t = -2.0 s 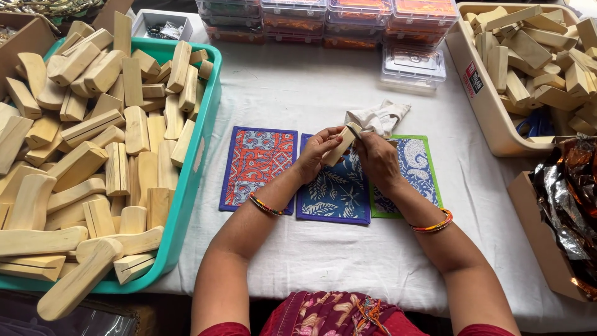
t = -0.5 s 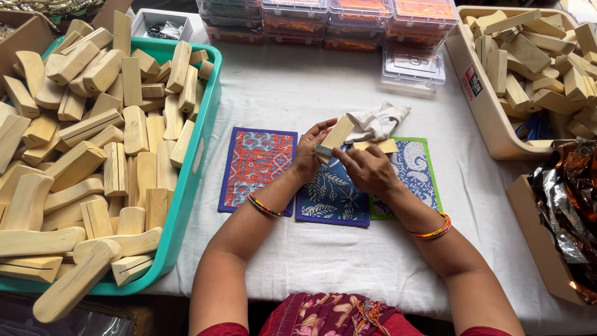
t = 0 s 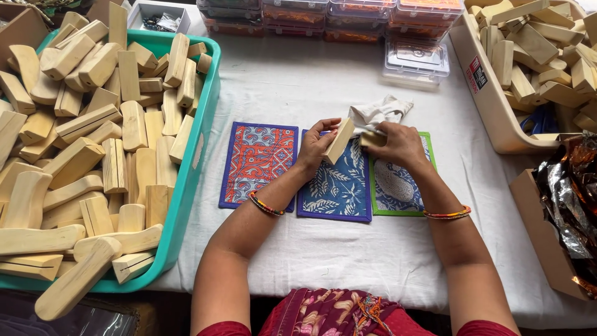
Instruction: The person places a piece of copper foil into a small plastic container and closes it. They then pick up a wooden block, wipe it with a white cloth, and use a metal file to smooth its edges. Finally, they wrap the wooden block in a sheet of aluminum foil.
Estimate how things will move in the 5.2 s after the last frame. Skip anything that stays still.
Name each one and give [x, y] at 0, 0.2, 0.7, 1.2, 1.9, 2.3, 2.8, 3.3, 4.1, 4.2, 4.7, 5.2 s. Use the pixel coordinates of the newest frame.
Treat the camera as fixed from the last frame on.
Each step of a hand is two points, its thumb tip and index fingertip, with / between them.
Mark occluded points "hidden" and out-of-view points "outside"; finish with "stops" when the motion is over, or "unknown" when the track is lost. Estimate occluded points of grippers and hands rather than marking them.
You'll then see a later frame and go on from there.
pale wooden block: [339, 141] [342, 138] [342, 151] [339, 146] [338, 156] stops
pale wooden block: [375, 140] [364, 140] [356, 146] [326, 197] [343, 197] [327, 138] [332, 137] [336, 139] [334, 136] stops
flat metal file: [369, 133] [371, 120] [367, 127] [351, 129] [374, 123] [339, 138] [328, 143] [320, 156] [325, 158] [334, 142] [324, 155] [322, 155]
left hand: [336, 131]/[341, 121] [339, 132]/[340, 117] [353, 151]/[345, 120] [346, 136]/[338, 114] [344, 205]/[359, 176] [320, 119]/[335, 111] [325, 127]/[335, 114] [329, 131]/[340, 117] [325, 128]/[336, 116] stops
right hand: [368, 149]/[376, 134] [366, 130]/[367, 138] [375, 127]/[364, 125] [356, 143]/[356, 119] [374, 133]/[370, 121] [349, 150]/[344, 132] [340, 154]/[331, 139] [335, 166]/[323, 156] [336, 170]/[337, 158] [343, 154]/[347, 141] [334, 165]/[338, 160] [332, 161]/[339, 156]

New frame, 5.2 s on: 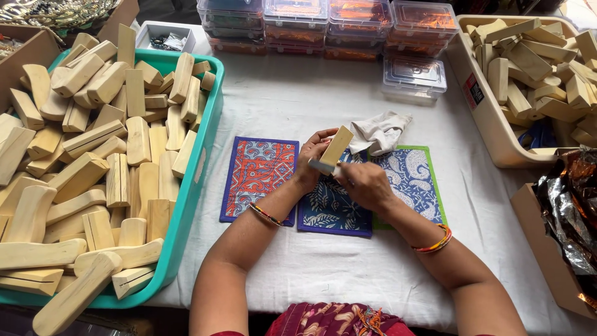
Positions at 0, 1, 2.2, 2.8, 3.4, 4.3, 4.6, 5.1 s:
pale wooden block: [336, 148] [334, 149] [335, 150] [331, 148] [332, 150] [335, 156] [342, 191] [359, 177]
flat metal file: [326, 168] [343, 145] [329, 171] [331, 167] [351, 145] [355, 149] [354, 141] [391, 128]
left hand: [327, 140]/[337, 130] [326, 142]/[335, 130] [330, 140]/[338, 128] [326, 140]/[336, 131] [324, 138]/[333, 124] [324, 135]/[333, 131] [339, 140]/[346, 136] [366, 192]/[361, 175]
right hand: [336, 174]/[343, 169] [349, 156]/[356, 160] [337, 177]/[346, 174] [339, 174]/[346, 169] [354, 159]/[360, 160] [347, 168]/[356, 168] [353, 154]/[361, 161] [384, 140]/[373, 133]

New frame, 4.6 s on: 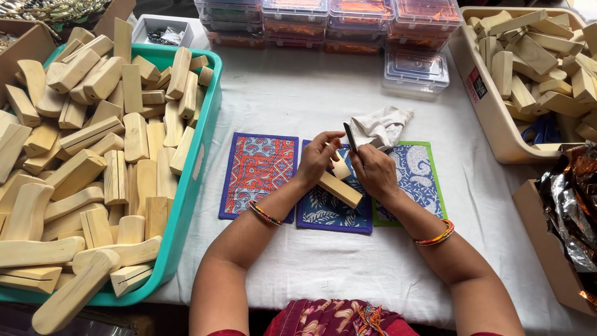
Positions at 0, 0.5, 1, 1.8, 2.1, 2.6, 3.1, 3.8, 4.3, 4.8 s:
pale wooden block: [340, 189] [356, 175] [325, 150] [331, 148] [334, 154] [330, 165] [331, 168] [342, 158] [342, 153] [334, 139]
flat metal file: [351, 139] [387, 125] [332, 166] [416, 115] stops
white cloth: [382, 127] [382, 127] [382, 127] [378, 129] [336, 153] [344, 153] [341, 148] [353, 150] [357, 155] [333, 161]
left hand: [336, 138]/[343, 135] [363, 191]/[359, 174] [320, 136]/[326, 119] [325, 137]/[330, 123] [331, 141]/[339, 131] [332, 144]/[340, 134] [318, 137]/[342, 135] [352, 166]/[352, 137] [348, 157]/[348, 138] [323, 140]/[332, 126]
right hand: [351, 153]/[359, 159] [381, 138]/[371, 131] [338, 171]/[341, 158] [369, 145]/[370, 137] [336, 170]/[331, 161] [338, 170]/[334, 162] [333, 172]/[329, 163] [358, 151]/[357, 139] [357, 153]/[358, 141] [322, 196]/[324, 158]

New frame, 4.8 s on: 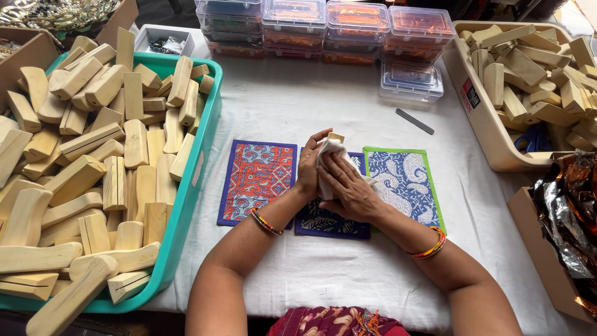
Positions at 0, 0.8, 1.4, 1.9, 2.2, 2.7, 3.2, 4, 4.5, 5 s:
pale wooden block: [336, 170] [336, 170] [339, 141] [334, 171] [335, 145] [324, 149] [345, 148] [345, 165] [349, 158] [351, 160]
pale wooden block: [333, 145] [318, 148] [331, 159] [326, 163] [325, 146] [315, 154] [341, 157] [343, 171] [345, 167] [348, 167]
white cloth: [333, 166] [357, 161] [358, 139] [344, 147] [331, 165] [377, 144] [406, 144] stops
left hand: [322, 145]/[331, 131] [315, 136]/[317, 131] [326, 142]/[323, 140] [330, 147]/[332, 130] [325, 144]/[329, 128] [315, 137]/[311, 124] [339, 146]/[324, 130] [345, 180]/[346, 159] [350, 181]/[348, 154] [361, 178]/[353, 162]
right hand: [321, 200]/[324, 163] [367, 151]/[360, 145] [355, 161]/[350, 156] [343, 169]/[340, 160] [333, 187]/[329, 181] [376, 153]/[378, 156] [351, 173]/[352, 153] [353, 179]/[352, 163] [494, 194]/[511, 176] [567, 223]/[582, 214]

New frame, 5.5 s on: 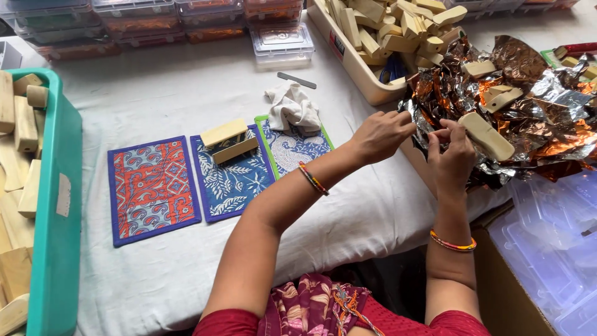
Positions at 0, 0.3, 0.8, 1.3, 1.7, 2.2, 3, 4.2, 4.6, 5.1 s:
pale wooden block: [224, 133] [224, 133] [224, 133] [224, 133] [224, 133] [224, 133] [224, 133] hidden [240, 128] [240, 76]
pale wooden block: [235, 150] [235, 150] [235, 150] [235, 150] [235, 150] [235, 150] [235, 150] hidden [242, 134] [256, 88]
copper and silver foil sheet: hidden hidden hidden hidden hidden [453, 105] [374, 147] [202, 140] [215, 136] [181, 105]
left hand: [402, 134]/[408, 131] [430, 135]/[430, 131] [429, 139]/[423, 134] [453, 107]/[477, 88] [458, 105]/[467, 94] [444, 117]/[450, 108] [325, 161]/[323, 143] [228, 159]/[236, 165] [231, 163]/[241, 170] [200, 148]/[210, 147]
right hand: [432, 134]/[443, 123] [434, 137]/[442, 129] [465, 104]/[470, 99] [460, 119]/[460, 106] [436, 120]/[466, 100] [445, 121]/[475, 96] [437, 132]/[455, 109] [245, 153]/[222, 119] [232, 145]/[221, 117] [244, 99]/[252, 83]

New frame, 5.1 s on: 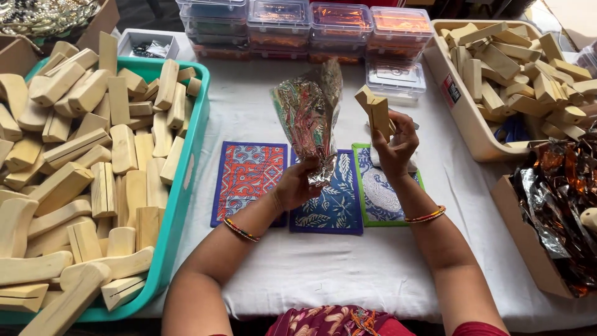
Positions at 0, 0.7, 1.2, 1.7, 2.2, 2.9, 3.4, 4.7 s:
pale wooden block: [368, 105] [317, 155] [316, 161] [314, 159] [317, 159] [309, 148] [316, 154] [324, 164]
pale wooden block: [381, 119] [319, 167] [322, 173] [319, 169] [323, 169] [318, 156] [320, 164] [327, 175]
copper and silver foil sheet: [310, 119] [310, 167] [313, 163] [309, 163] [321, 173] [322, 182] [325, 172] [310, 184]
left hand: [314, 161]/[323, 162] [283, 159]/[270, 156] [318, 176]/[315, 151] [317, 182]/[314, 148] [320, 180]/[316, 147] [317, 170]/[307, 136] [319, 174]/[313, 142] [302, 174]/[308, 146]
right hand: [374, 128]/[385, 115] [321, 177]/[325, 157] [343, 152]/[346, 148] [341, 191]/[350, 170] [343, 171]/[352, 159] [332, 170]/[334, 169] [337, 158]/[346, 140] [337, 189]/[331, 165]

